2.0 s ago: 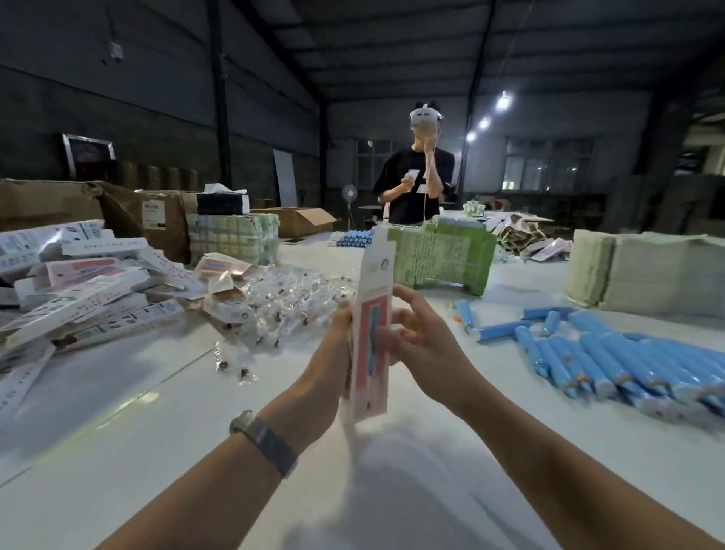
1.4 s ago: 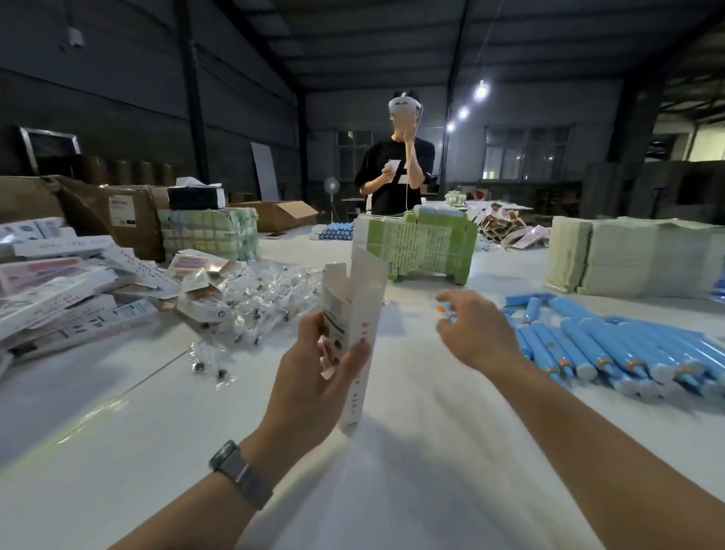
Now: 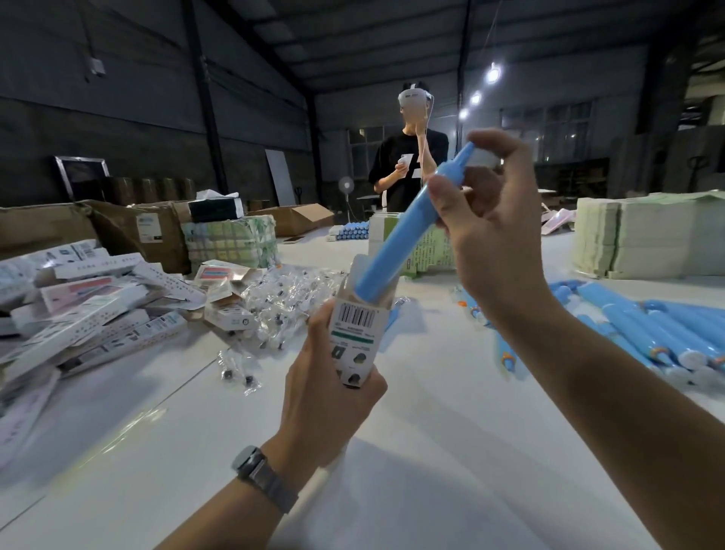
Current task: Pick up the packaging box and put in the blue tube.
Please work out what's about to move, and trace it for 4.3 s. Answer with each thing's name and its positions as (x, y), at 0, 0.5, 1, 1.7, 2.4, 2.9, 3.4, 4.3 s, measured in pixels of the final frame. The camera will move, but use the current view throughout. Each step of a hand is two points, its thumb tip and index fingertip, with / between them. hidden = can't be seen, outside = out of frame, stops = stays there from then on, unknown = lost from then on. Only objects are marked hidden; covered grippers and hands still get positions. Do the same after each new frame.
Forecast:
white printed packaging box: (353, 357) (352, 346) (314, 335) (229, 296) (317, 348) (323, 330) stops
blue tube: (410, 229) (383, 243) (293, 256) (217, 267) hidden hidden hidden hidden
small brush head in clear wrapper: hidden hidden hidden hidden (349, 234) (335, 249) (330, 277) (339, 275)
left hand: (377, 372)/(343, 306) (356, 339)/(349, 314) (315, 318)/(299, 298) (238, 297)/(211, 287) (317, 320)/(299, 303) (340, 335)/(313, 305) (342, 336)/(321, 309) (341, 337)/(322, 311)
right hand: (433, 172)/(463, 138) (394, 212)/(416, 184) (359, 271)/(351, 254) (280, 328)/(270, 324) (354, 220)/(381, 183) (318, 259)/(330, 208) (304, 288)/(330, 255) (326, 278)/(338, 264)

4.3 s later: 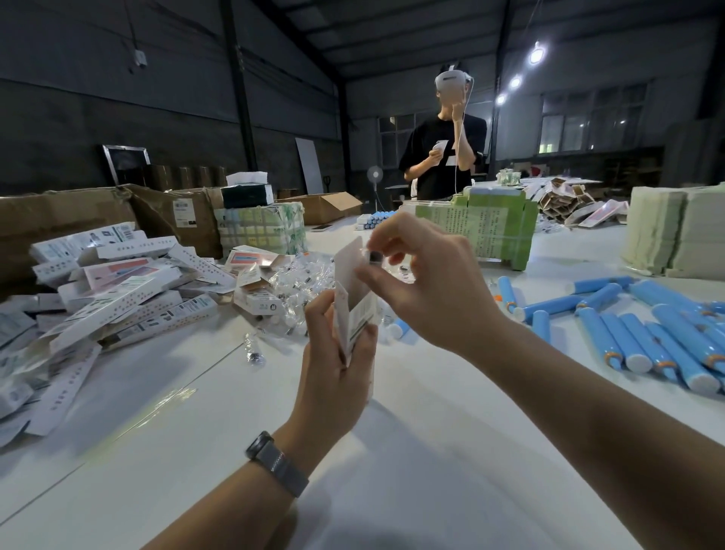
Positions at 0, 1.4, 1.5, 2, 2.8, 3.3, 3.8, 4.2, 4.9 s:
white printed packaging box: (356, 318) (351, 349) (350, 350) (349, 353) (361, 363) stops
left hand: (373, 327)/(354, 299) (337, 302)/(332, 267) (336, 302)/(333, 277) (329, 305)/(331, 288) (346, 305)/(335, 269) (338, 300)/(339, 284) (337, 301)/(343, 282) (344, 302)/(343, 275) (351, 305)/(345, 270)
right hand: (359, 264)/(373, 249) (360, 292)/(352, 266) (357, 294)/(345, 272) (355, 298)/(356, 292) (358, 290)/(345, 283) (348, 298)/(352, 297) (349, 297)/(355, 298) (351, 283)/(364, 293) (352, 281)/(363, 296)

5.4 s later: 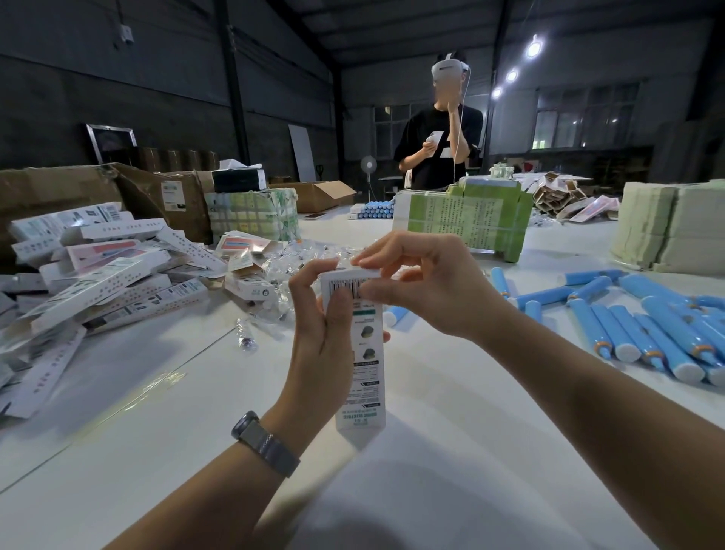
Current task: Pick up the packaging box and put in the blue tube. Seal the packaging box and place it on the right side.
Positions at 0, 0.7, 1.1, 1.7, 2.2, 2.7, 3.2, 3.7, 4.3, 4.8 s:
white printed packaging box: (102, 288) (102, 288) (102, 288) (102, 288) (102, 288) (102, 288) (102, 288) (83, 292) (308, 300) (308, 293)
left hand: (343, 284)/(342, 269) (339, 291)/(337, 266) (329, 282)/(330, 244) unknown
right hand: (356, 288)/(367, 272) (350, 276)/(365, 270) (326, 321)/(347, 243) unknown

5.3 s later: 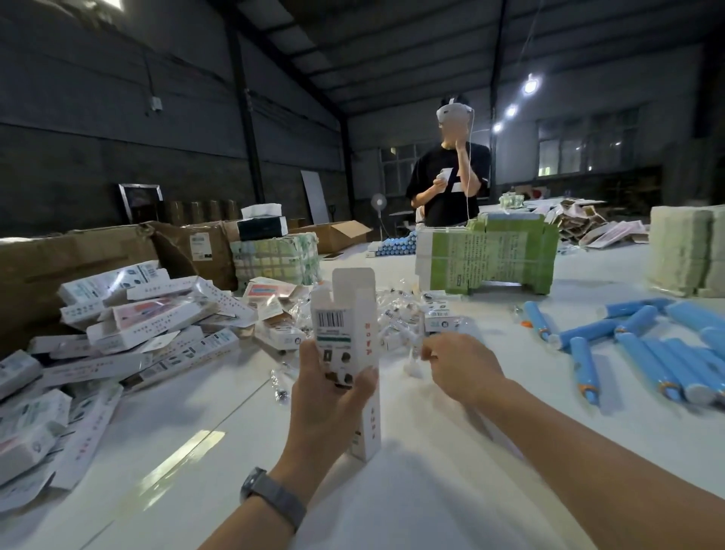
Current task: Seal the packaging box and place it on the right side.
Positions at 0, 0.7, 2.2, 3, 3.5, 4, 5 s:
white printed packaging box: (349, 363) (352, 365) (362, 366) (348, 358) (340, 361) (337, 345) (344, 351)
blue tube: (450, 357) (457, 373) (367, 298) hidden hidden hidden hidden
small brush head in clear wrapper: hidden hidden hidden (401, 405) (401, 419) (371, 246) hidden
left hand: (374, 369)/(339, 350) (381, 373)/(345, 346) (348, 345)/(346, 344) (344, 349)/(340, 342) (337, 347)/(337, 339) (334, 347)/(328, 338) (344, 348)/(340, 338)
right hand: (434, 353)/(420, 352) (452, 365)/(451, 344) (371, 276)/(362, 289) (404, 368)/(399, 357) (397, 416)/(386, 399) (368, 257)/(385, 220) (359, 306)/(346, 303)

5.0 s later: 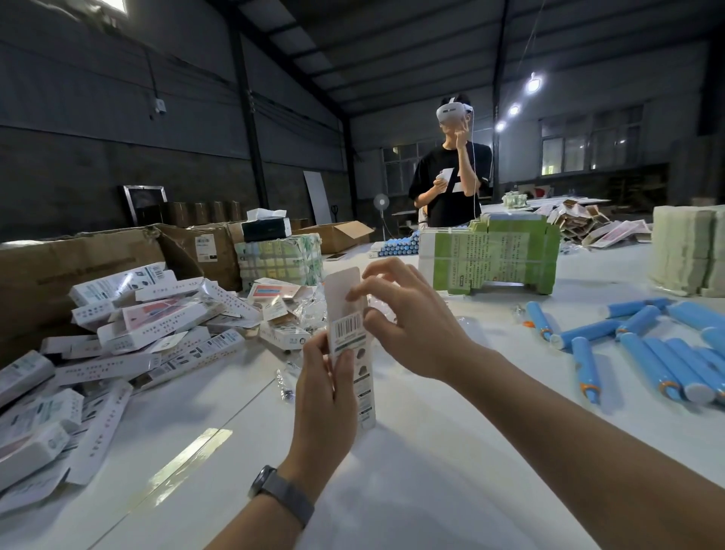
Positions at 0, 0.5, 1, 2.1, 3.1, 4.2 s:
white printed packaging box: (351, 352) (362, 370) (367, 373) (366, 385) stops
left hand: (349, 348)/(345, 339) (362, 355)/(345, 342) (363, 355)/(347, 315) (361, 353)/(338, 307) (363, 349)/(347, 321) (369, 355)/(345, 304)
right hand: (364, 307)/(351, 304) (365, 309)/(372, 284) (368, 315)/(370, 296) (368, 313)/(375, 311) (367, 311)/(360, 315) (364, 298)/(378, 313)

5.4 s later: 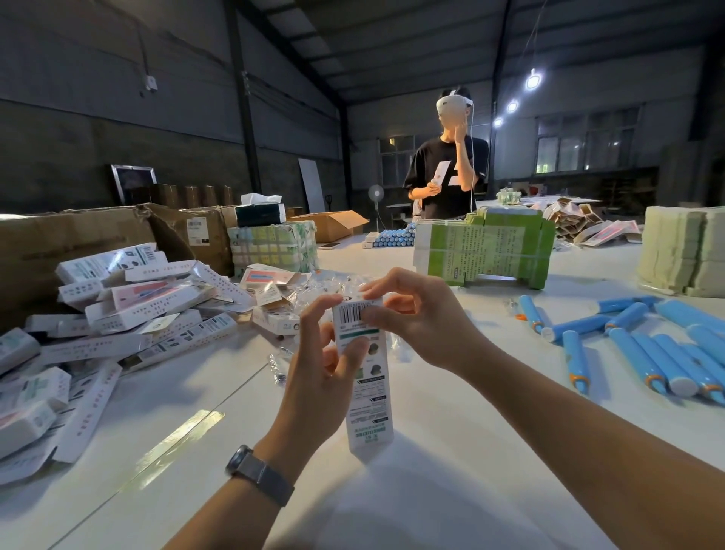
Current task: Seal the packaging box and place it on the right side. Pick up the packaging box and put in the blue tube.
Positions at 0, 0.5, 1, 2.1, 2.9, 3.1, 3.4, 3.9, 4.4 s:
white printed packaging box: (147, 306) (147, 306) (147, 306) (147, 306) (147, 306) (149, 308) (165, 300) (349, 349) (381, 351)
left hand: (362, 339)/(349, 305) (352, 351)/(359, 288) unknown
right hand: (361, 309)/(365, 301) (343, 320)/(366, 279) unknown

